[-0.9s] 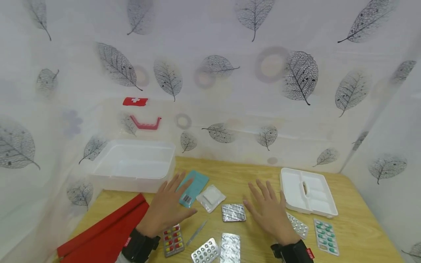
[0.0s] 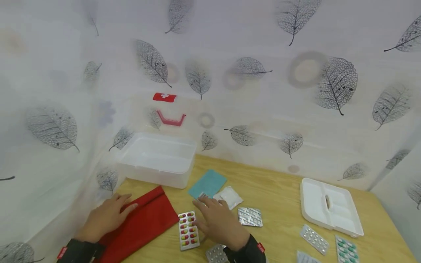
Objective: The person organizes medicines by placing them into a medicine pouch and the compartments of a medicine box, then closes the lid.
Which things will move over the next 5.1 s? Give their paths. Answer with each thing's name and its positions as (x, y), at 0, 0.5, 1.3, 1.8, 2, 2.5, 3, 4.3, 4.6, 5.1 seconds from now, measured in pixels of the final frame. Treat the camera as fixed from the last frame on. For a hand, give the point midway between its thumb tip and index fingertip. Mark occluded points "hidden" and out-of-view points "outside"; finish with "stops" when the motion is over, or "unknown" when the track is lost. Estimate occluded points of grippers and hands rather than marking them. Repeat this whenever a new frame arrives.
red medicine pouch: (138, 226) (131, 225) (132, 225) (136, 214) (145, 212) (181, 203) (210, 191) (223, 193) stops
left hand: (134, 203) (119, 211) (120, 214) (128, 211) (135, 207) (170, 194) (194, 177) (212, 176) (213, 179) (214, 179)
right hand: (192, 212) (152, 232) (141, 233) (137, 230) (144, 226) (175, 217) (207, 213) unknown

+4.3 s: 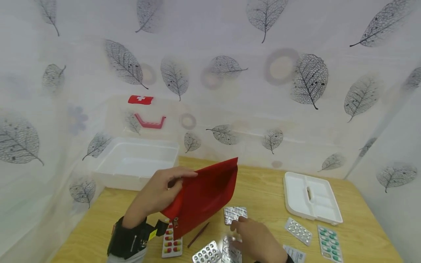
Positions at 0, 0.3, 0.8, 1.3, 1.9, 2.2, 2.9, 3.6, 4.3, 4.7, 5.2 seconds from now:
long silver blister pack: hidden (228, 246) (229, 246) (234, 205) (207, 207) (203, 209) (205, 208) stops
left hand: (191, 178) (192, 181) (192, 182) (195, 182) (198, 184) (199, 185) (199, 185) (191, 180) stops

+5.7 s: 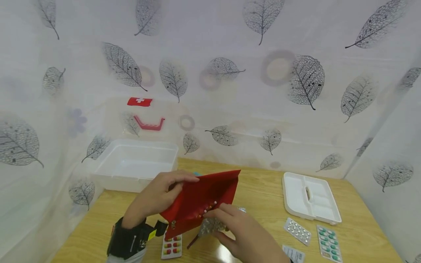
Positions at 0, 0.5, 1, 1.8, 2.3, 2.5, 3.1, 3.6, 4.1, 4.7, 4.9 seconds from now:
red medicine pouch: (201, 202) (202, 202) (201, 205) (201, 202) (194, 191) stops
silver blister pack of round pills: (211, 225) (207, 212) (199, 217) (205, 213) hidden hidden hidden hidden hidden hidden hidden
left hand: (193, 183) (195, 184) (195, 186) (193, 183) (182, 175) stops
right hand: (206, 229) (213, 206) (207, 211) (211, 203) (216, 203) (211, 206) (203, 213) (201, 236) (202, 242) (203, 244) (199, 246)

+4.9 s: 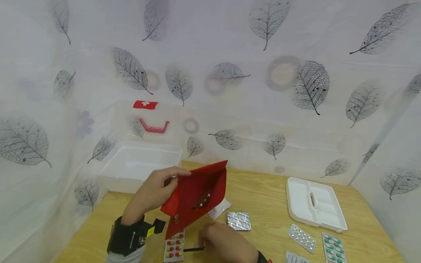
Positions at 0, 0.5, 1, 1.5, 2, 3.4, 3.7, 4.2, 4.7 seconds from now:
thin metal tweezers: (195, 249) (213, 221) (202, 211) (199, 210) (198, 208) (191, 197) (191, 197) (194, 198) (197, 199)
red and yellow capsule blister pack: (174, 248) (174, 248) (174, 248) (174, 248) (174, 248) (171, 248) (174, 246) (183, 246) (205, 229)
left hand: (185, 178) (188, 180) (190, 182) (191, 183) (190, 182) (178, 174) (179, 174) (181, 175) (185, 177)
right hand: (202, 249) (208, 224) (206, 210) (202, 207) (200, 208) (170, 254) (175, 251) (184, 248) (207, 234)

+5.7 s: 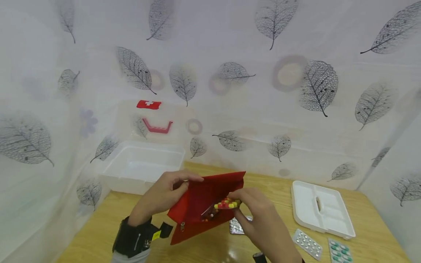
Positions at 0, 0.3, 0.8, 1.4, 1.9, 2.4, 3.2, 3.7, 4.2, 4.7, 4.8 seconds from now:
red medicine pouch: (205, 204) (210, 209) (211, 211) (209, 209) (206, 201) (193, 191) (191, 190) (193, 192) (201, 200) (206, 207) (206, 208)
red and yellow capsule blister pack: (227, 205) (217, 212) (210, 221) (210, 218) (210, 205) (200, 194) (197, 193) (200, 196) (206, 203) (203, 214) (201, 215)
short silver foil blister pack: (237, 226) (237, 226) (237, 226) (237, 226) (237, 226) (240, 222) (241, 220) (239, 212) (233, 208) (209, 211) (207, 213)
left hand: (197, 183) (203, 188) (204, 189) (201, 187) (194, 179) (180, 170) (178, 170) (182, 172) (191, 178) (197, 184) (198, 185)
right hand: (230, 206) (223, 210) (213, 215) (221, 207) (253, 201) (244, 221) (244, 220) (241, 212) (236, 211) (218, 214) (215, 215)

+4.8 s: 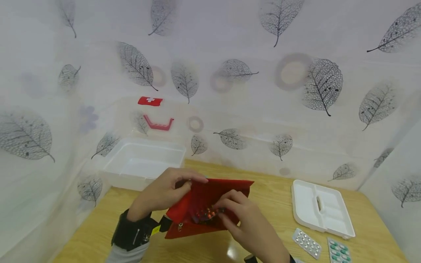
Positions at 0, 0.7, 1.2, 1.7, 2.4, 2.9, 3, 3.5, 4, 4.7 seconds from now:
red medicine pouch: (207, 207) (207, 207) (202, 202) (180, 189) (182, 189) (184, 192) (183, 192) (185, 194) (190, 196) (197, 203)
red and yellow capsule blister pack: (202, 214) (203, 207) (204, 202) (187, 189) (189, 189) (189, 193) (189, 192) (190, 194) (194, 197) (194, 207)
short silver foil blister pack: (210, 216) (206, 216) (206, 209) (188, 194) (189, 194) (190, 199) (190, 198) (192, 199) (195, 202) (196, 213)
white gauze packet: (220, 207) (220, 207) (220, 207) (220, 207) (218, 208) (221, 212) (221, 212) (230, 208) (236, 201) (215, 206)
left hand: (199, 183) (199, 184) (190, 177) (167, 165) (167, 165) (169, 168) (169, 168) (171, 168) (178, 171) (190, 178)
right hand: (215, 214) (215, 212) (245, 190) (236, 195) (221, 218) (228, 216) (228, 216) (233, 214) (242, 202) (226, 205)

